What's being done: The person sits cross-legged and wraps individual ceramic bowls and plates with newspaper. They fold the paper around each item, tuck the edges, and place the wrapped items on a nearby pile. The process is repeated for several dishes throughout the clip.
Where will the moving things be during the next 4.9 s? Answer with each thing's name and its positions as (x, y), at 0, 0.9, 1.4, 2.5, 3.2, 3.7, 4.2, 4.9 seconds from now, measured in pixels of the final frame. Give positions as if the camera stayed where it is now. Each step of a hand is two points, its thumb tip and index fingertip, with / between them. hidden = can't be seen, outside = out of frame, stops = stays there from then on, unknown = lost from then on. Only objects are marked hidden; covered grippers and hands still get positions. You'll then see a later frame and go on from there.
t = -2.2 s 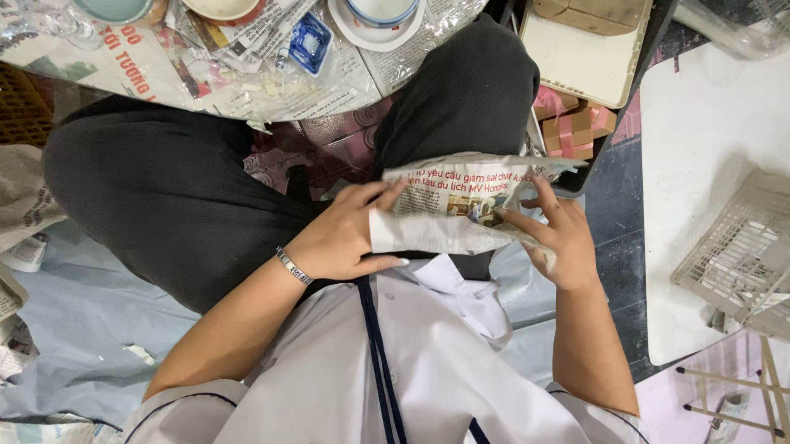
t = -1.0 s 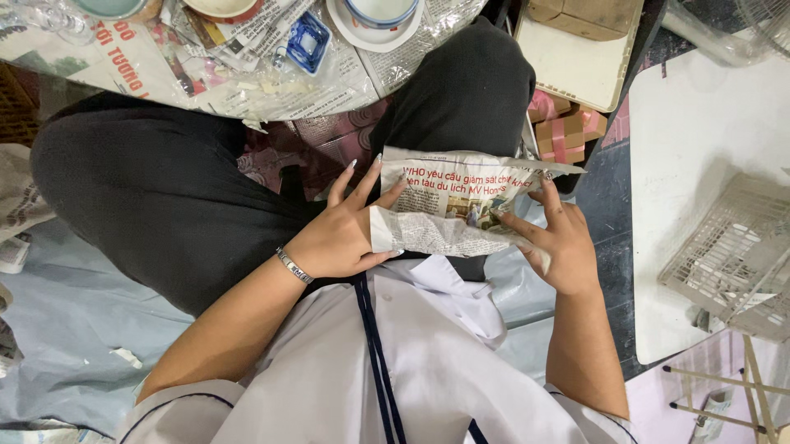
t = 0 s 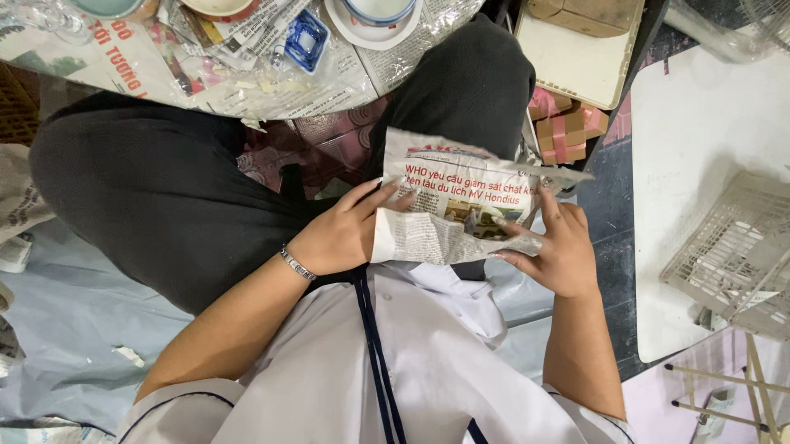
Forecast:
newspaper sheet with red WHO headline: (459, 200) (453, 213) (451, 205) (448, 196) (443, 220) (451, 218) (453, 189) (463, 224)
left hand: (391, 241)/(411, 216) (404, 256)/(406, 234) (390, 196)/(396, 194) (424, 250)/(455, 216) (417, 247)/(453, 255) (410, 270)/(437, 259) (410, 181)/(404, 201) (448, 239)/(451, 156)
right hand: (498, 259)/(506, 222) (512, 241)/(514, 219) (517, 196)/(511, 192) (513, 189)/(536, 157) (553, 226)/(553, 218) (498, 237)/(469, 221) (485, 191)/(491, 189) (503, 224)/(500, 208)

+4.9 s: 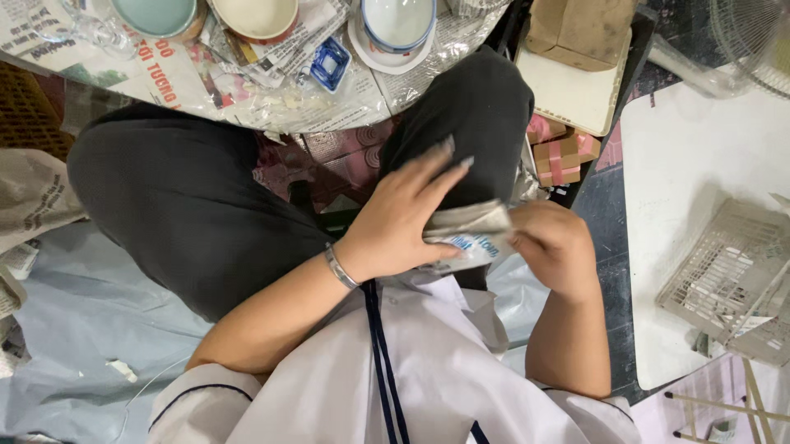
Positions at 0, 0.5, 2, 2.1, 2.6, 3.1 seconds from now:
newspaper sheet with red WHO headline: (469, 234) (451, 238) (265, 56) (268, 45) (278, 46) (251, 29)
red bowl with cream interior: (255, 14) (255, 14) hidden hidden outside (253, 8)
left hand: (456, 248)/(459, 169) (431, 236)/(457, 232) (223, 63)/(243, 74) (230, 62)/(249, 67) (246, 51)/(231, 69) (251, 52)/(254, 54)
right hand: (507, 235)/(504, 219) (481, 253)/(483, 251) (292, 69)/(283, 15) (310, 77)/(292, 41) (333, 54)/(348, 39) (304, 70)/(303, 42)

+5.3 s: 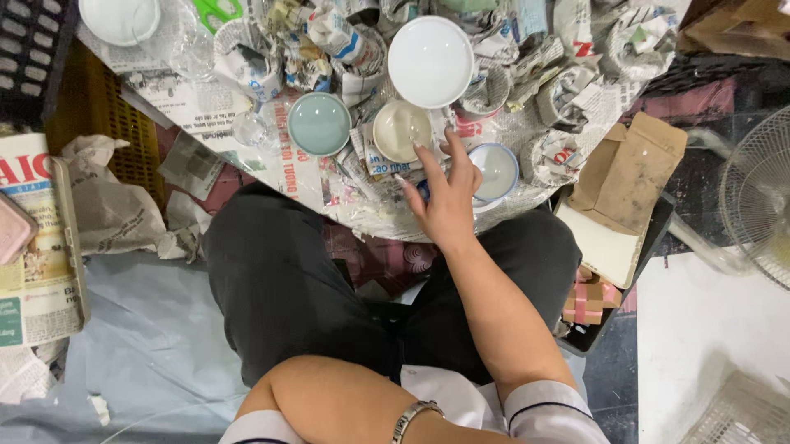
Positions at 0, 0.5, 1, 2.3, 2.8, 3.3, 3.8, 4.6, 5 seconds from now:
crumpled newspaper sheet with blue headline: (486, 90) (486, 90) (503, 89) (406, 223) (406, 235) (412, 233) (413, 232) (402, 224) (409, 220)
right hand: (402, 185)/(418, 147) (478, 126)/(490, 93) (490, 133)/(497, 119) (432, 233)/(438, 223) (461, 257)/(454, 241) (425, 242)/(430, 212) (433, 252)/(431, 236) (429, 258)/(435, 229) (464, 242)/(470, 230)

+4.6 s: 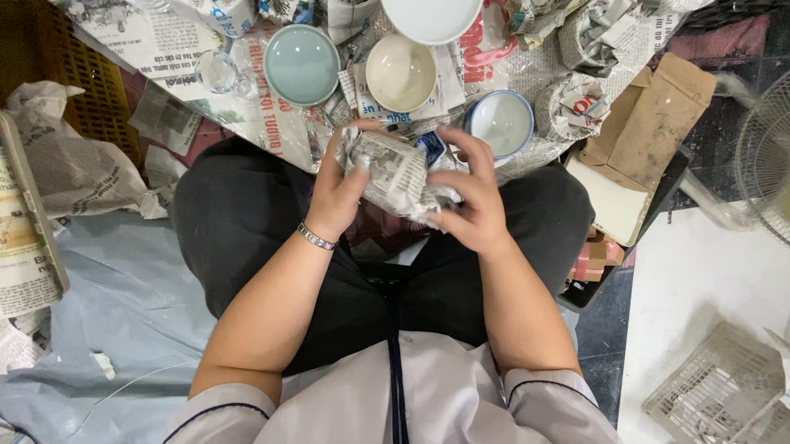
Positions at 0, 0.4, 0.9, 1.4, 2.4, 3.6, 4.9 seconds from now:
crumpled newspaper sheet with blue headline: (393, 173) (398, 168) (392, 180) (396, 172) (403, 168) (418, 178) (395, 165)
left hand: (369, 162)/(375, 125) (369, 159)/(367, 124) (354, 146)/(377, 129) (355, 141)/(373, 125) (358, 152)/(367, 122) (382, 178)/(364, 112) (353, 159)/(359, 125)
right hand: (423, 215)/(431, 183) (462, 197)/(470, 183) (428, 220)/(429, 183) (442, 199)/(441, 180) (440, 202)/(450, 193) (420, 214)/(422, 172) (402, 199)/(409, 152)

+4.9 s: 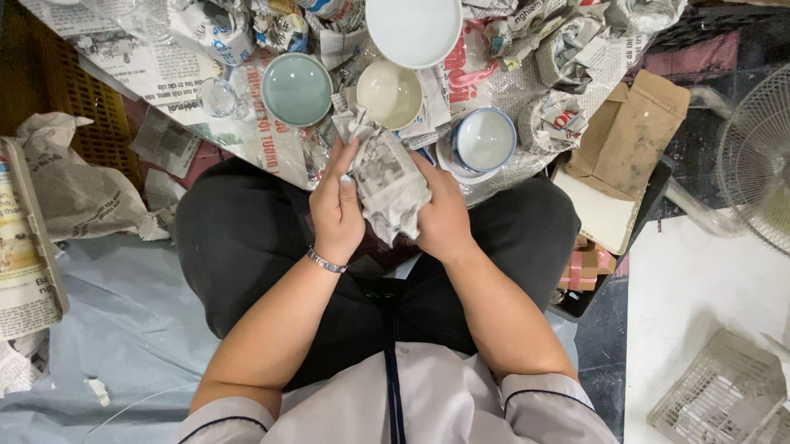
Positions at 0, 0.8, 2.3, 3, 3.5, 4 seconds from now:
crumpled newspaper sheet with blue headline: (388, 178) (403, 178) (262, 78) (432, 166) (487, 337) (484, 348)
left hand: (347, 173)/(352, 141) (334, 171)/(338, 140) (246, 147)/(222, 112) (366, 223)/(359, 198) (444, 350)/(461, 318) (443, 388)/(457, 372)
right hand: (396, 210)/(401, 165) (417, 204)/(434, 168) (486, 90)/(493, 77) (476, 249)/(470, 253) (513, 359)/(493, 348) (514, 357)/(509, 351)

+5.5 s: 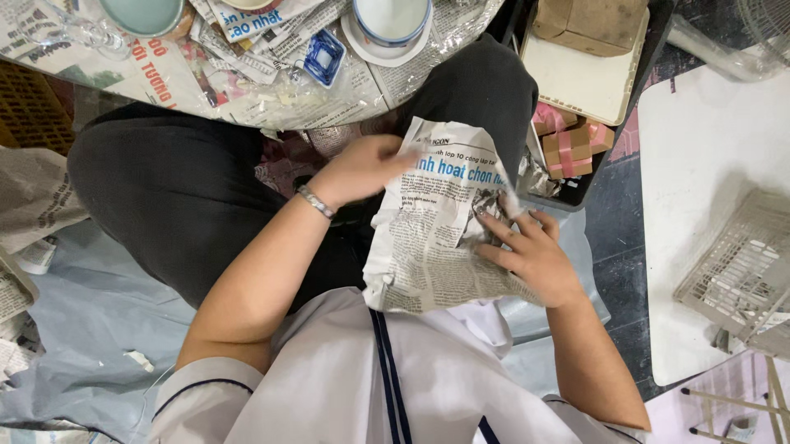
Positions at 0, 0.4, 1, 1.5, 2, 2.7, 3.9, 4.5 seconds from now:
crumpled newspaper sheet with blue headline: (442, 220) (446, 209) (460, 189) (461, 193) (468, 188) (461, 183) (475, 174) (461, 170)
left hand: (419, 157)/(410, 160) (397, 122)/(400, 119) (412, 212)/(415, 207) (411, 178)/(412, 168) (415, 176)/(417, 147) (410, 169)/(409, 110) (482, 251)/(491, 163) (480, 252)/(486, 159)
right hand: (499, 261)/(483, 252) (491, 259)/(481, 238) (500, 239)/(508, 228) (513, 214)/(523, 191) (533, 198)/(541, 176) (525, 178)/(532, 179) (531, 203)/(544, 177) (505, 258)/(535, 209)

